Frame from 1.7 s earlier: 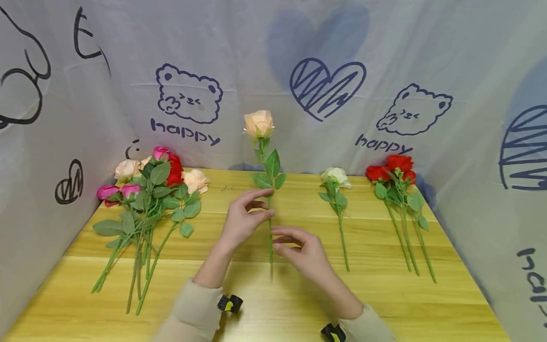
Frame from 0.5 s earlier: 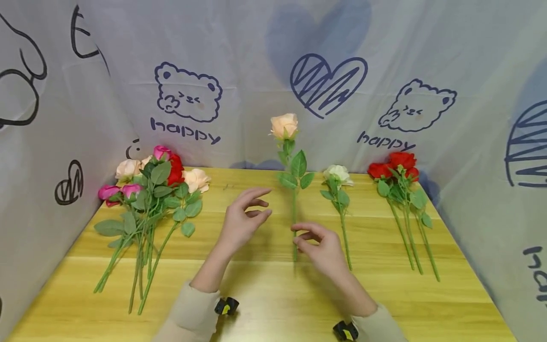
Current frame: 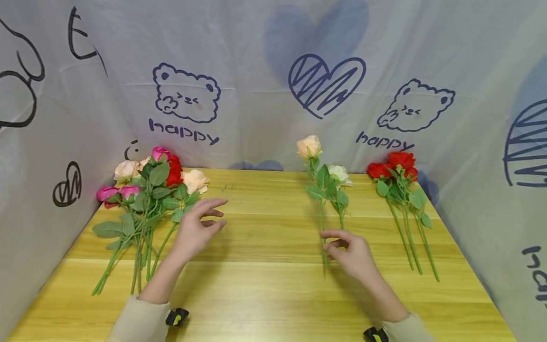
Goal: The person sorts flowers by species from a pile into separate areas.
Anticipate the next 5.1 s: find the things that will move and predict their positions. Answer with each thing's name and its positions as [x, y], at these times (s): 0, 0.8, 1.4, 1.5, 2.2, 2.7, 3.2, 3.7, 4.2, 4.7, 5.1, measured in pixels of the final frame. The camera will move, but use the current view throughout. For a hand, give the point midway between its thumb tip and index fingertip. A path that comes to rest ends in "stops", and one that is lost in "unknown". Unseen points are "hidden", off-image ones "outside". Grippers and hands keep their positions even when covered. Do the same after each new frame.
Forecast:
small peach rose: [320, 190] [328, 201] stops
large peach rose: [174, 225] [174, 225] [174, 225] [174, 225] [181, 226] [182, 224] [186, 223] [208, 197] [253, 184] [274, 183] [274, 183]
left hand: [227, 209] [178, 232] [175, 241] [175, 241] [179, 240] [180, 239] [181, 235] [209, 212] [254, 203] [273, 203] [275, 203]
right hand: [319, 236] [332, 241] [332, 242] [332, 243] [332, 243] [332, 243] [333, 236] [316, 226] [278, 236] [267, 243] [270, 243]

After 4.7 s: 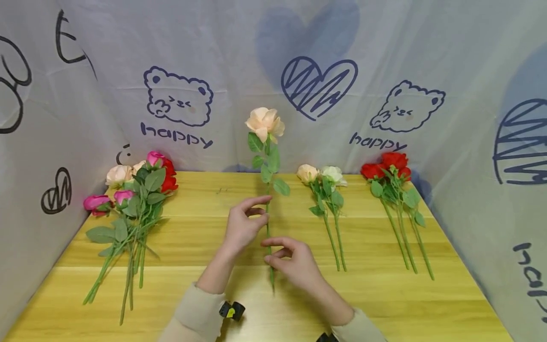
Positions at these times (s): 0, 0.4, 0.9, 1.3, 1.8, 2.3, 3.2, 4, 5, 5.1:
large peach rose: [268, 185] [268, 185] [289, 181] [315, 184] [327, 196] [324, 201] stops
long-stemmed magenta rose: [138, 219] [138, 219] [138, 219] [138, 219] [138, 219] [138, 219] [141, 220] [145, 218] [182, 186] [190, 184]
left hand: [268, 205] [269, 206] [247, 205] [205, 208] [163, 223] [146, 236] [141, 240] [146, 239] [192, 213] [199, 212]
right hand: [262, 246] [265, 246] [285, 241] [308, 238] [326, 243] [329, 246] [331, 246] [332, 250] [313, 228] [308, 229]

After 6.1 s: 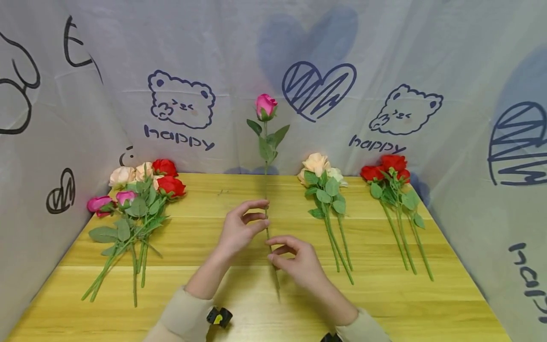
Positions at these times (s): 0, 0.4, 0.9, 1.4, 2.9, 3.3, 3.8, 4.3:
long-stemmed magenta rose: [266, 181] [267, 184] [263, 195] [262, 211] [260, 220] stops
left hand: [267, 210] [268, 211] [262, 215] [261, 228] [257, 233] [231, 217] [164, 219] [137, 230]
right hand: [266, 245] [266, 244] [260, 247] [258, 260] [257, 267] stops

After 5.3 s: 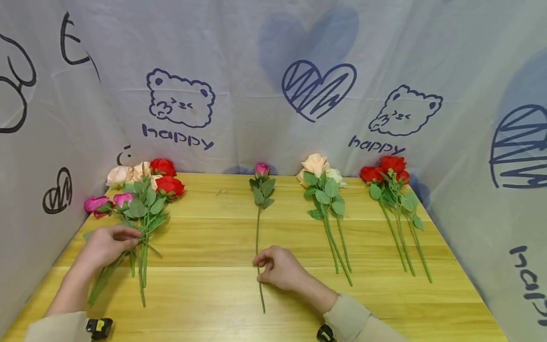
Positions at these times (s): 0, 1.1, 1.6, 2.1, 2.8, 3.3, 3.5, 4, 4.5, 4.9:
red rose: [138, 226] [170, 191] [235, 186] [256, 195] [270, 189] [329, 183] [354, 188] [388, 206] [389, 210] [383, 209]
left hand: [144, 234] [181, 203] [239, 197] [260, 206] [269, 208] [266, 213] [262, 218] [262, 228] stops
right hand: [255, 267] [285, 220] [265, 231] [260, 237] [272, 235] [322, 229] [343, 230] [380, 239] [389, 243] [387, 242]

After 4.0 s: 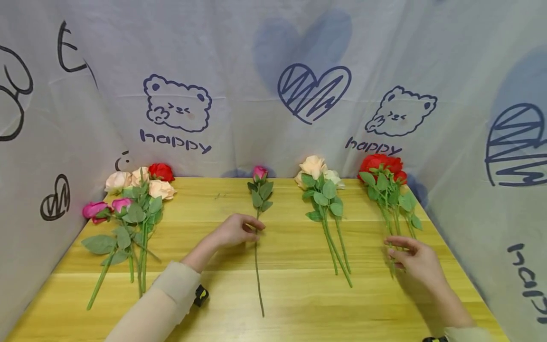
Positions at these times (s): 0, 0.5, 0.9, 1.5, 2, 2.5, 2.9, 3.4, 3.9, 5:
left hand: [261, 230] [260, 234] [260, 234] [261, 234] [261, 234] [261, 234] [261, 234] [252, 222] [198, 211] [140, 233]
right hand: [378, 240] [388, 243] [386, 242] [388, 239] [384, 239] [384, 239] [383, 239] [373, 225] [311, 219] [249, 252]

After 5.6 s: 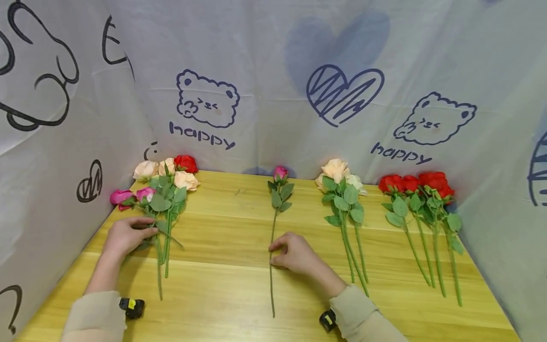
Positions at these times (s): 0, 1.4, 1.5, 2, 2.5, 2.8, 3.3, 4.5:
short-stemmed pink rose: [156, 217] [188, 195] [201, 194] [242, 195] [253, 202] [257, 203] [273, 203] [282, 219]
left hand: [161, 221] [193, 190] [204, 189] [241, 187] [252, 194] [255, 194] [245, 197] [161, 222]
right hand: [268, 252] [284, 212] [279, 211] [259, 220] [259, 230] [261, 231] [270, 228] [276, 240]

